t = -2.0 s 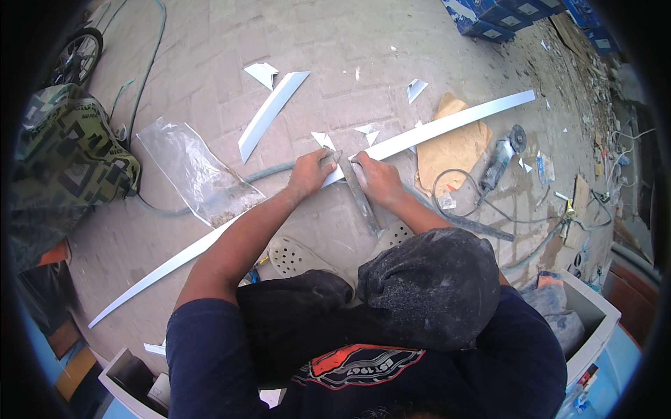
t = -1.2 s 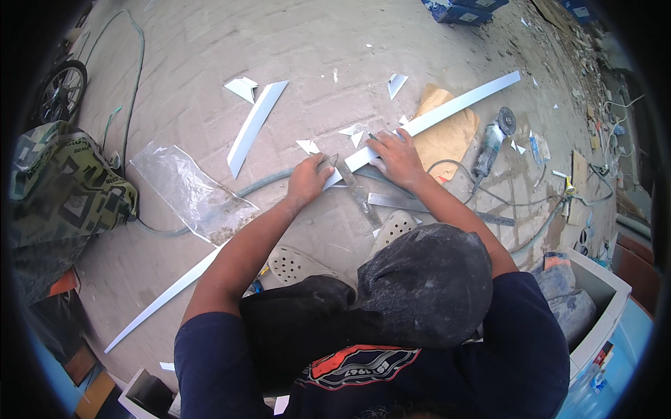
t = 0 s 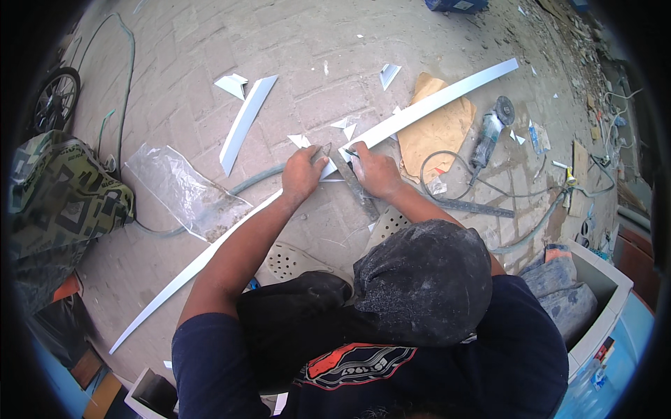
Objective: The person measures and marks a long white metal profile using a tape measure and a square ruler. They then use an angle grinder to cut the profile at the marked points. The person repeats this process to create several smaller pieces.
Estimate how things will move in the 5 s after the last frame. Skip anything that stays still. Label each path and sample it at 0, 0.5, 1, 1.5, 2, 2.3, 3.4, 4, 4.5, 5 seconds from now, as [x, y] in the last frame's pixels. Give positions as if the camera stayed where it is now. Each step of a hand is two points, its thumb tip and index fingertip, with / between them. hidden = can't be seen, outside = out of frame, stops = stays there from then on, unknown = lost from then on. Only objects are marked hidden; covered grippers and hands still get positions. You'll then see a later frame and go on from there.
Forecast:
long white metal profile: [330, 168] [328, 169] [327, 169] [286, 189] outside outside outside outside outside outside
metal square ruler: [347, 176] [345, 174] [344, 170] [189, 185] [250, 254] [298, 322] [302, 324] [295, 299] [284, 291] [281, 291]
green pencil: [351, 153] [344, 155] [360, 122] [377, 100] [447, 83] [517, 214] [497, 183] [507, 350] [336, 305] [345, 317]
left hand: [325, 159]/[315, 147] [325, 159]/[317, 149] [326, 159]/[316, 148] [170, 211]/[160, 188] [248, 298]/[251, 269] [286, 354]/[310, 336] [274, 350]/[316, 344] [285, 339]/[321, 333] stops
right hand: [353, 159]/[354, 147] [346, 162]/[350, 155] [363, 144]/[355, 124] [382, 119]/[381, 111] [448, 136]/[462, 147] [492, 242]/[506, 257] [461, 221]/[480, 229] [485, 367]/[468, 340] [344, 328]/[336, 296] [370, 337]/[349, 293]

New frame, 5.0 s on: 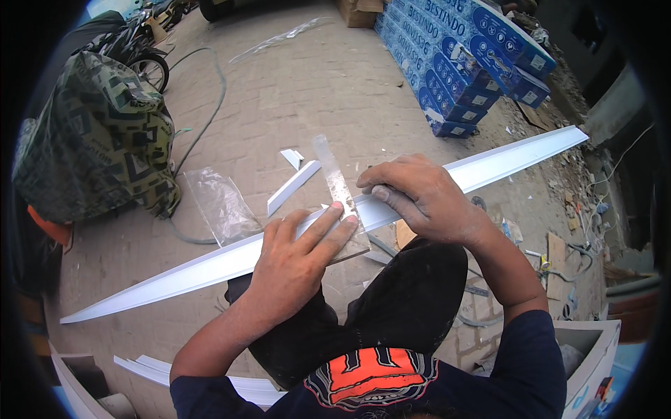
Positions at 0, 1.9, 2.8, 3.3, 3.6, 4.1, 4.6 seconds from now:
long white metal profile: [346, 221] [295, 243] [242, 251] [229, 272] [277, 285] stops
teal angle grinder: [478, 205] [478, 205] [476, 221] [349, 114] [268, 192] [254, 169] [199, 156]
left hand: [315, 254]/[349, 222] [266, 258]/[266, 248] [259, 254]/[260, 242] [272, 263]/[266, 255] [300, 230]/[290, 227] [287, 260]/[283, 252] [275, 230]/[280, 238]
right hand: [375, 204]/[371, 178] [528, 153]/[516, 134] [471, 207]/[465, 214] [338, 128]/[335, 122] [262, 203]/[257, 193] [265, 184]/[273, 170] [205, 178]/[216, 155]

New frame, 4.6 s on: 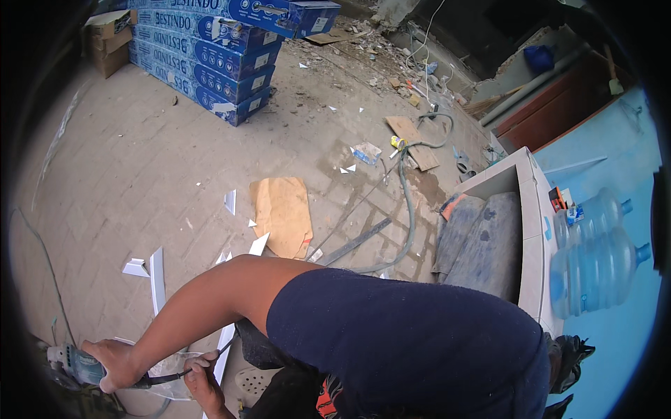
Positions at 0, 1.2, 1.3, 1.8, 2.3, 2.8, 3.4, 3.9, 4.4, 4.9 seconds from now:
long white metal profile: [223, 346] [223, 346] [223, 346] [215, 391] [222, 387] [226, 383] [221, 381] stops
teal angle grinder: [86, 367] [163, 337] [167, 349] [168, 363] [194, 367] [202, 361] [203, 368] stops
left hand: [194, 366]/[203, 364] [212, 339]/[212, 347] [236, 351]/[241, 358] [219, 361]/[229, 370] [234, 339]/[240, 342] [238, 344]/[245, 345] stops
right hand: [111, 387]/[93, 355] [167, 346]/[169, 339] [172, 353]/[168, 343] [177, 368]/[160, 362] [199, 359]/[181, 363] [203, 347]/[190, 358] [202, 357]/[190, 369] stops

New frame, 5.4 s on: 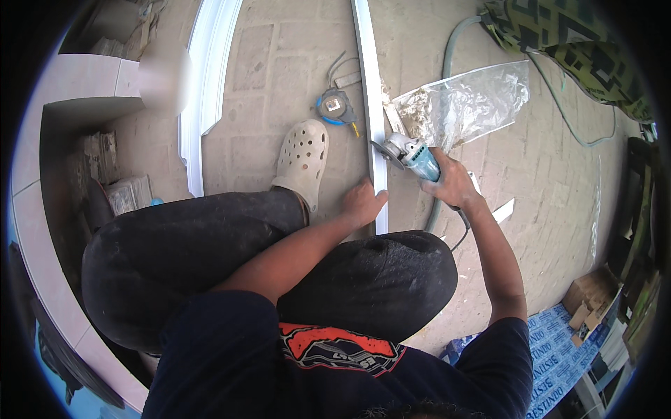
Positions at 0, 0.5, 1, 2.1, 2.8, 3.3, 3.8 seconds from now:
long white metal profile: [375, 118] [376, 117] [375, 116] [355, 10] stops
teal angle grinder: [417, 157] [417, 159] [413, 157] [487, 212] [458, 299] [437, 338] [338, 343]
left hand: [384, 195]/[368, 189] [385, 195]/[368, 189] [384, 195]/[368, 188] [443, 265]/[439, 247] [420, 307]/[421, 298] [421, 335]/[415, 322] [427, 240]/[437, 234]
right hand: [426, 184]/[430, 150] [427, 182]/[429, 149] [422, 183]/[427, 150] [498, 223]/[486, 211] [470, 318]/[467, 297] [438, 356]/[443, 341] [337, 350]/[331, 355]

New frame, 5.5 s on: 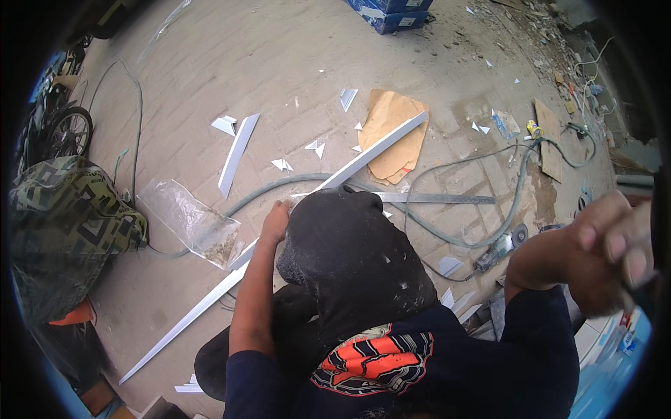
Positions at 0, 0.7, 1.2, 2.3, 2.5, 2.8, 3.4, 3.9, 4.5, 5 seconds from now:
shorter white profile piece: [341, 176] [238, 168] [249, 162] [220, 158] [201, 144] [197, 188] [178, 231] [170, 245] [169, 248] [125, 263]
green pencil: [640, 296] [409, 133] [428, 144] [336, 95] [264, 89] [243, 129] [219, 159] [214, 147] [203, 146] [241, 156]
brown paper sheet: [393, 136] [396, 138] [413, 145] [420, 142] stops
left hand: [297, 211]/[288, 208] [209, 234]/[206, 248] [226, 227]/[226, 242] [229, 202]/[223, 203] [216, 199]/[207, 188] [226, 223]/[217, 205] [220, 244]/[214, 220] [216, 252]/[209, 228] [218, 254]/[211, 229] [150, 258]/[146, 241]
right hand: [589, 218]/[596, 179] [413, 134]/[414, 133] [430, 147]/[429, 145] [346, 97]/[331, 86] [273, 80]/[257, 73] [223, 136]/[220, 129] [197, 165]/[201, 161] [196, 157]/[200, 157] [186, 151]/[187, 155] [209, 124]/[194, 116]

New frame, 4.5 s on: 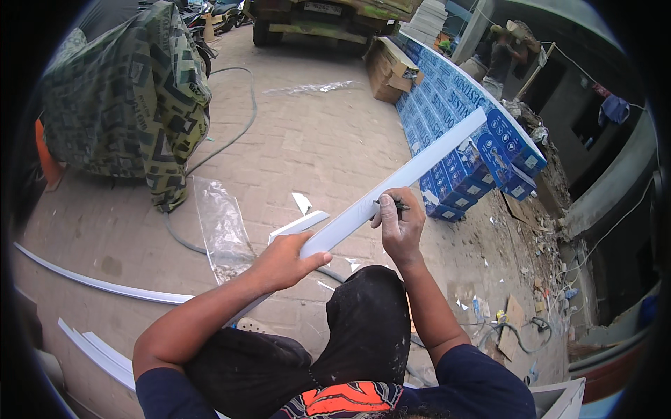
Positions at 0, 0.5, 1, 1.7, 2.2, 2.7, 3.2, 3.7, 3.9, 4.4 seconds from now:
shorter white profile piece: [346, 223] [262, 199] [150, 370] [128, 361] hidden hidden hidden hidden hidden hidden
green pencil: [394, 204] [400, 221] [383, 227] [413, 204] hidden hidden hidden hidden hidden hidden
small white angled offcut: [301, 202] [301, 202] [301, 202] [301, 202] [301, 202] [301, 202] [296, 198] [360, 223] [414, 301] [420, 367]
left hand: [329, 256]/[315, 245] [270, 218]/[259, 207] [163, 371]/[159, 381] [169, 328]/[156, 323] [251, 253]/[248, 244] [294, 221]/[295, 210] [297, 204]/[295, 195] [355, 217]/[353, 220] [406, 289]/[402, 291] [368, 257]/[364, 254]
right hand: [384, 199]/[381, 200] [410, 200]/[397, 191] [389, 212]/[376, 208] [426, 213]/[418, 196] unknown

